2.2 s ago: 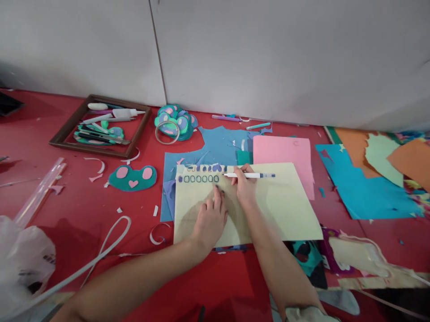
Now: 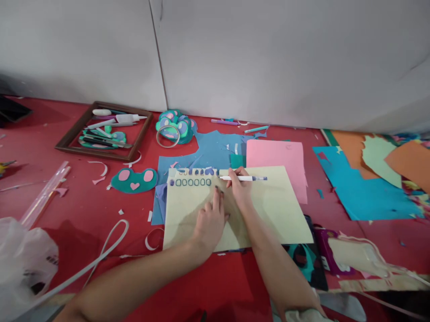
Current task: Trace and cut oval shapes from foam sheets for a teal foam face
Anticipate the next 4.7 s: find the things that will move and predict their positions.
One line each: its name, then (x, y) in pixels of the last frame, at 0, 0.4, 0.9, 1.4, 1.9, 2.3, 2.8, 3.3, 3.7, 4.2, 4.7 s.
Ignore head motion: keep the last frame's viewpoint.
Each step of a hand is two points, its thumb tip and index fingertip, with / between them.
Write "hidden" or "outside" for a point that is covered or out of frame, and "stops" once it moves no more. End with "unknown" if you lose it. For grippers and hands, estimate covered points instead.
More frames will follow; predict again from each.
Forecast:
white marker pen: (243, 178) (233, 179) (237, 181) stops
right hand: (229, 169)/(233, 180) (221, 171)/(221, 180) (221, 173)/(226, 183) (221, 174)/(226, 183) (220, 175)/(226, 184) (220, 174)/(226, 184) stops

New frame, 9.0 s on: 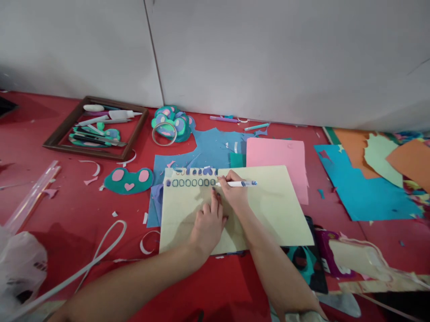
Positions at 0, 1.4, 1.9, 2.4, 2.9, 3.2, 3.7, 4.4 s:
white marker pen: (236, 183) (244, 180) (243, 183) (242, 183) (242, 182) (243, 181) (229, 182) (199, 159)
right hand: (220, 176)/(229, 187) (232, 167)/(229, 177) (225, 170)/(231, 183) (225, 171)/(232, 183) (225, 172)/(232, 183) (226, 171)/(232, 183) (223, 171)/(222, 167) (207, 162)/(207, 156)

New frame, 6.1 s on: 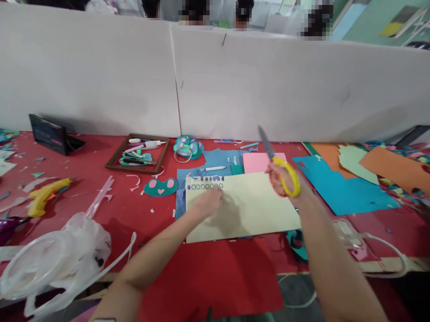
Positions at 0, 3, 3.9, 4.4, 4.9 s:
pale yellow foam sheet with traced ovals: (239, 206) (222, 164) (220, 156) stops
scissors with yellow and red handles: (277, 167) hidden (251, 186) (254, 181) (253, 181)
left hand: (219, 198)/(223, 197) (210, 172)/(207, 173) (222, 161)/(217, 165) (217, 162)/(220, 172) (209, 159)/(211, 170)

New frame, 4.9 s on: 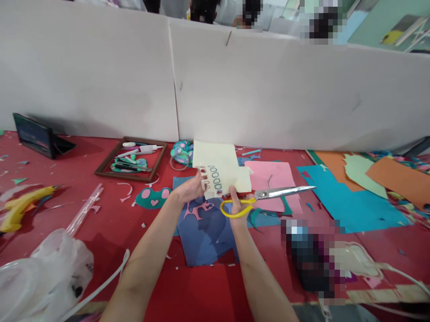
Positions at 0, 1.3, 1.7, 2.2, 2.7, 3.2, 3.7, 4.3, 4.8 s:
scissors with yellow and red handles: (257, 198) (259, 198) (260, 198) (259, 198) (260, 227) (246, 252) (262, 256) (266, 184) (266, 183)
left hand: (208, 170)/(210, 183) (213, 185)/(209, 188) (213, 189)/(217, 183) (216, 187)/(213, 188) (218, 178)/(211, 180) (221, 181)/(218, 182) (223, 178)/(222, 177) (222, 180)/(218, 180) (218, 181)/(216, 159)
right hand: (231, 187)/(233, 189) (234, 187)/(237, 191) (236, 186)/(237, 193) (235, 187)/(239, 194) (244, 230)/(243, 231) (246, 249)/(237, 264) (254, 252)/(251, 270) (241, 176)/(247, 182) (241, 176)/(247, 179)

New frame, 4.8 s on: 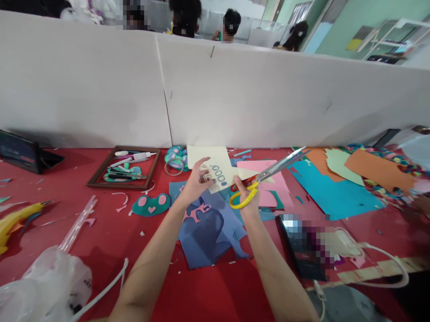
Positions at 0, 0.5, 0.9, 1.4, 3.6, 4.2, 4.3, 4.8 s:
pale yellow foam sheet with traced ovals: (216, 168) (217, 167) (218, 167) (217, 167) (210, 163) stops
scissors with yellow and red handles: (258, 181) (259, 184) (260, 185) hidden (224, 213) (224, 209) stops
left hand: (213, 183)/(210, 162) (213, 189)/(224, 174) (216, 189)/(224, 172) (216, 185)/(224, 168) (203, 181)/(213, 164) (208, 177)/(212, 163) (207, 175)/(209, 161) (209, 173)/(206, 181)

